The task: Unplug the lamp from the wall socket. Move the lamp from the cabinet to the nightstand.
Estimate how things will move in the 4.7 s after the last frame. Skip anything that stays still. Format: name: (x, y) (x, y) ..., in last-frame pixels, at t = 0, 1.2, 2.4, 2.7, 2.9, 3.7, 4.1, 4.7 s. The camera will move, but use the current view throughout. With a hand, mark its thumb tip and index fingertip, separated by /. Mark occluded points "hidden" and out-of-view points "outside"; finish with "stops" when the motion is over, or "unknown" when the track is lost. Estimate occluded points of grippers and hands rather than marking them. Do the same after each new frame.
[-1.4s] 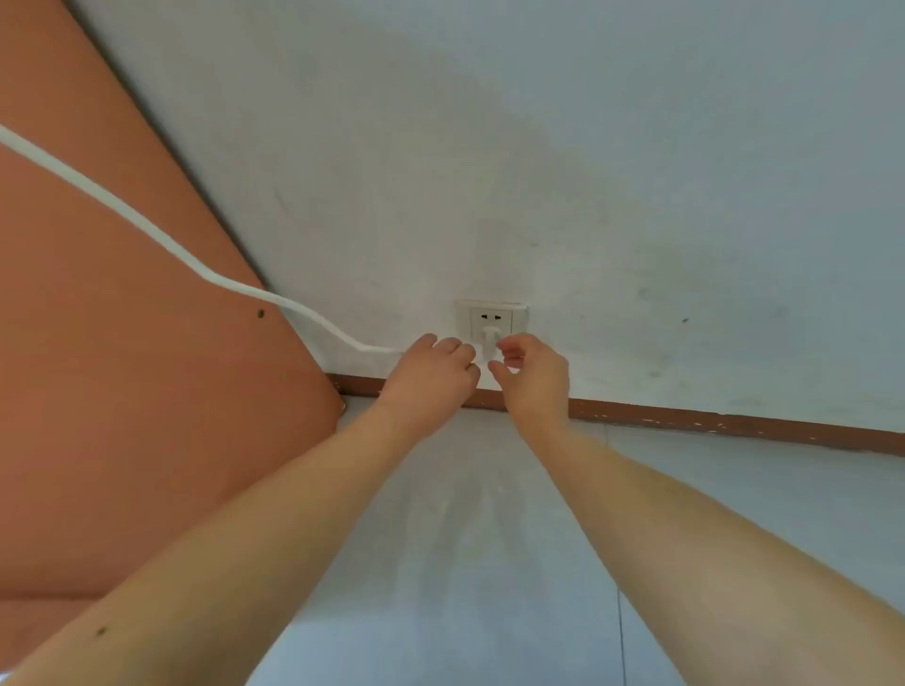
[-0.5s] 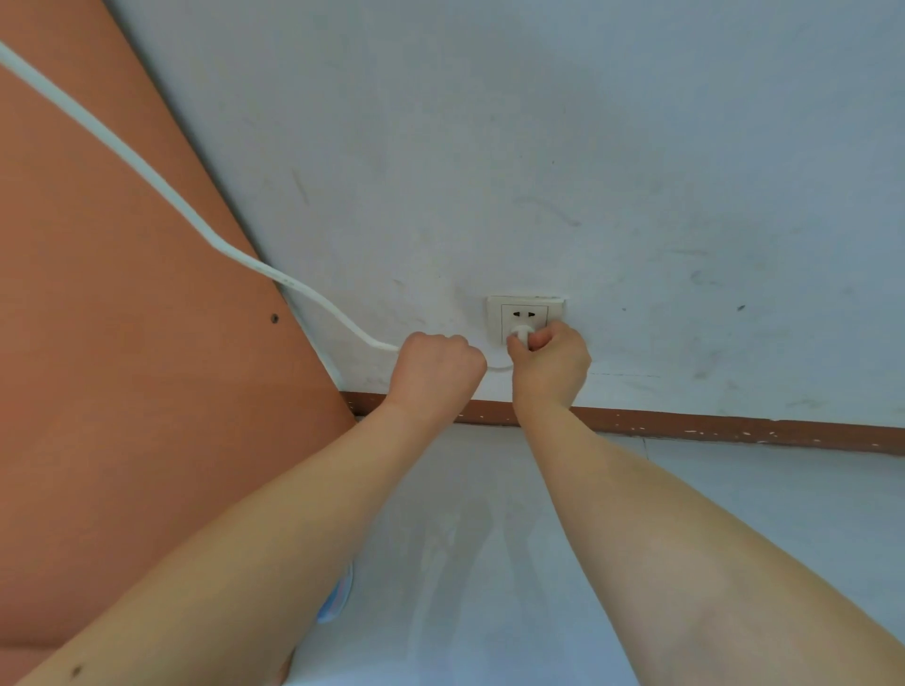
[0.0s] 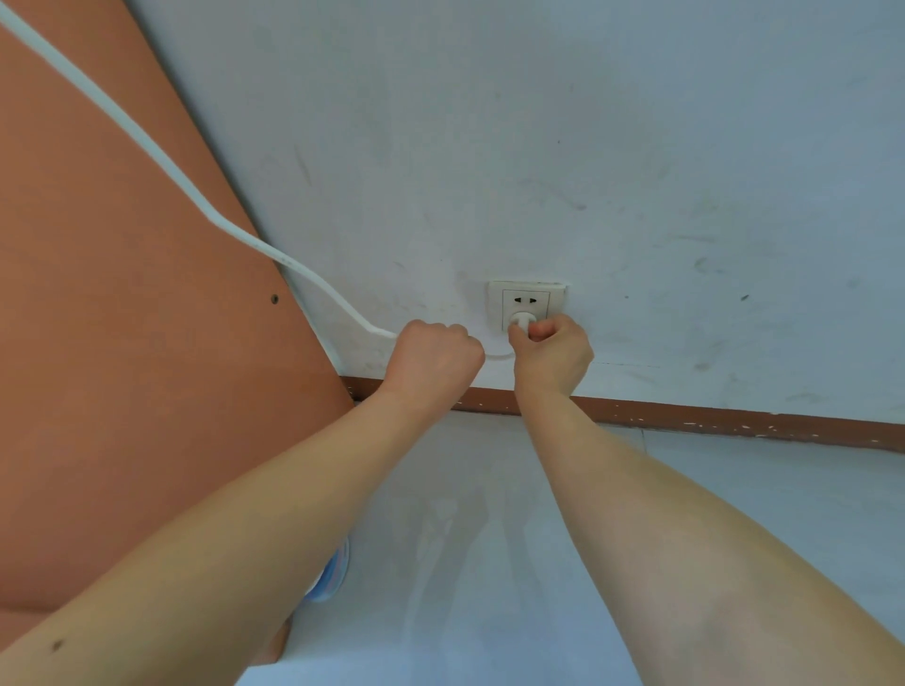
left hand: (428, 357)/(451, 366) (432, 360)/(444, 371) outside/(518, 45) unknown
right hand: (520, 324)/(526, 336) (528, 315)/(545, 327) unknown

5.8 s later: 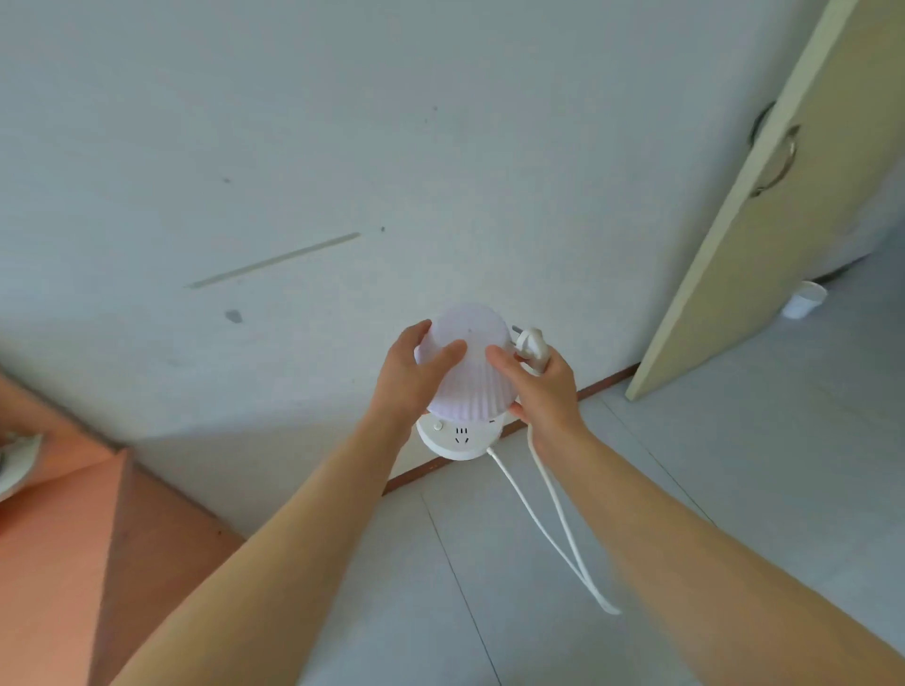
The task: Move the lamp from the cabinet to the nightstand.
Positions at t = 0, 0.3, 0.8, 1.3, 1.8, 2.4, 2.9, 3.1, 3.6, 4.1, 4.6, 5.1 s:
white table lamp with pleated shade: (465, 380) (618, 395) (903, 415) outside outside outside outside outside outside outside outside outside
white power plug with cord: (532, 347) (730, 367) outside outside outside outside outside outside outside outside outside outside
left hand: (454, 337)/(431, 316) (638, 344)/(607, 319) outside outside outside outside outside outside outside outside outside outside
right hand: (484, 350)/(499, 347) (672, 362)/(688, 360) outside outside outside outside outside outside outside outside outside outside

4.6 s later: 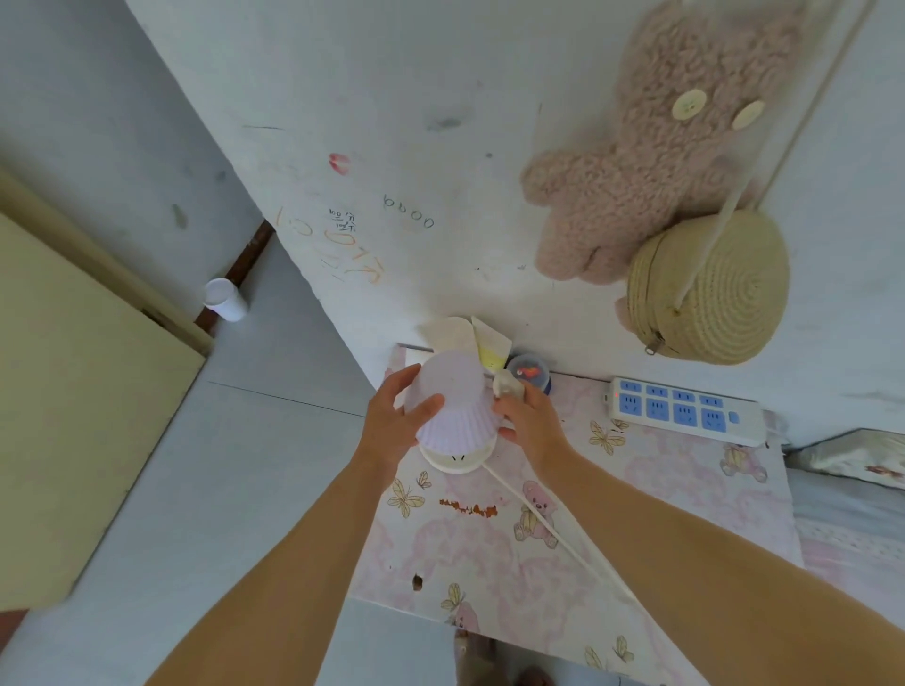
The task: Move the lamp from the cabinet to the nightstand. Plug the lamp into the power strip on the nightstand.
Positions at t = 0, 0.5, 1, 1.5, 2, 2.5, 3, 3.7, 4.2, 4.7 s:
white table lamp with pleated shade: (455, 412) (444, 401) stops
white power plug with cord: (508, 385) (494, 375) (538, 408) (624, 434) (750, 440) (753, 436) (721, 420) stops
left hand: (441, 393)/(423, 366) (426, 384)/(409, 357) (420, 377)/(418, 362) (607, 448)/(602, 443) (763, 441)/(736, 444) (775, 440)/(748, 439) (730, 414)/(723, 431) (721, 414)/(726, 423) (730, 408)/(721, 418) (734, 417)/(714, 411)
right hand: (495, 399)/(490, 394) (485, 385)/(480, 389) (548, 426)/(537, 429) (638, 457)/(625, 472) (765, 466)/(742, 465) (766, 467)/(752, 459) (771, 456)/(753, 428) stops

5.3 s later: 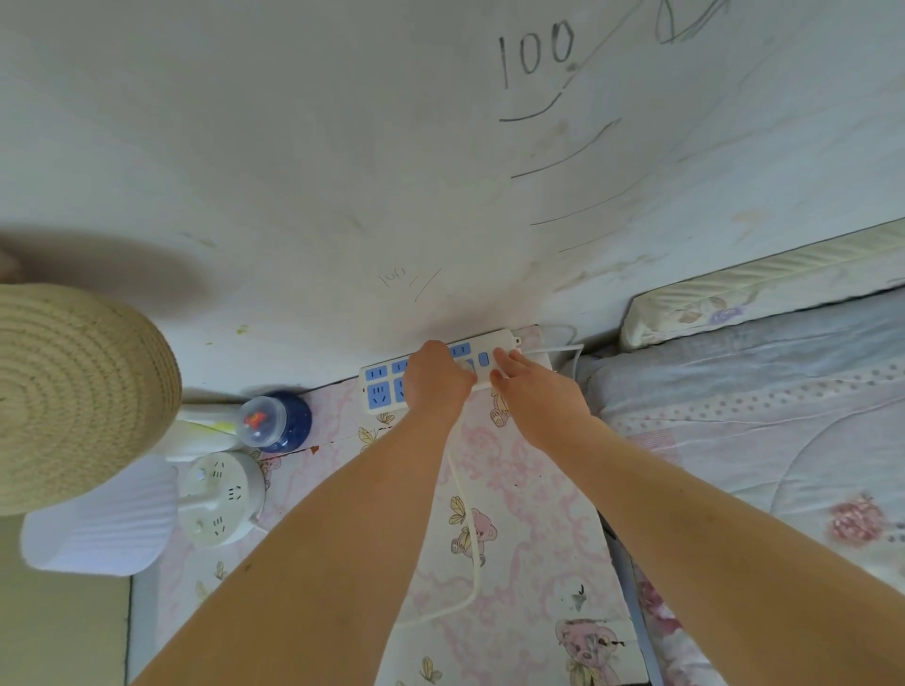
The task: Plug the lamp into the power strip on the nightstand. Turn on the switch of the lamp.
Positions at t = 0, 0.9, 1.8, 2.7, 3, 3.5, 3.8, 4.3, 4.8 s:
left hand: (470, 371)/(456, 370) (411, 415)/(425, 394) (218, 582)/(239, 556) (208, 606)/(195, 561) (207, 599)/(182, 551) (208, 583)/(181, 537) (212, 580)/(184, 535) (228, 581)/(187, 537) (231, 585)/(190, 536)
right hand: (520, 397)/(500, 367) (500, 434)/(470, 386) (276, 568)/(254, 555) (250, 591)/(219, 547) (253, 579)/(213, 544) (251, 567)/(214, 537) (266, 566)/(217, 536) (257, 562)/(217, 532) (267, 566)/(224, 532)

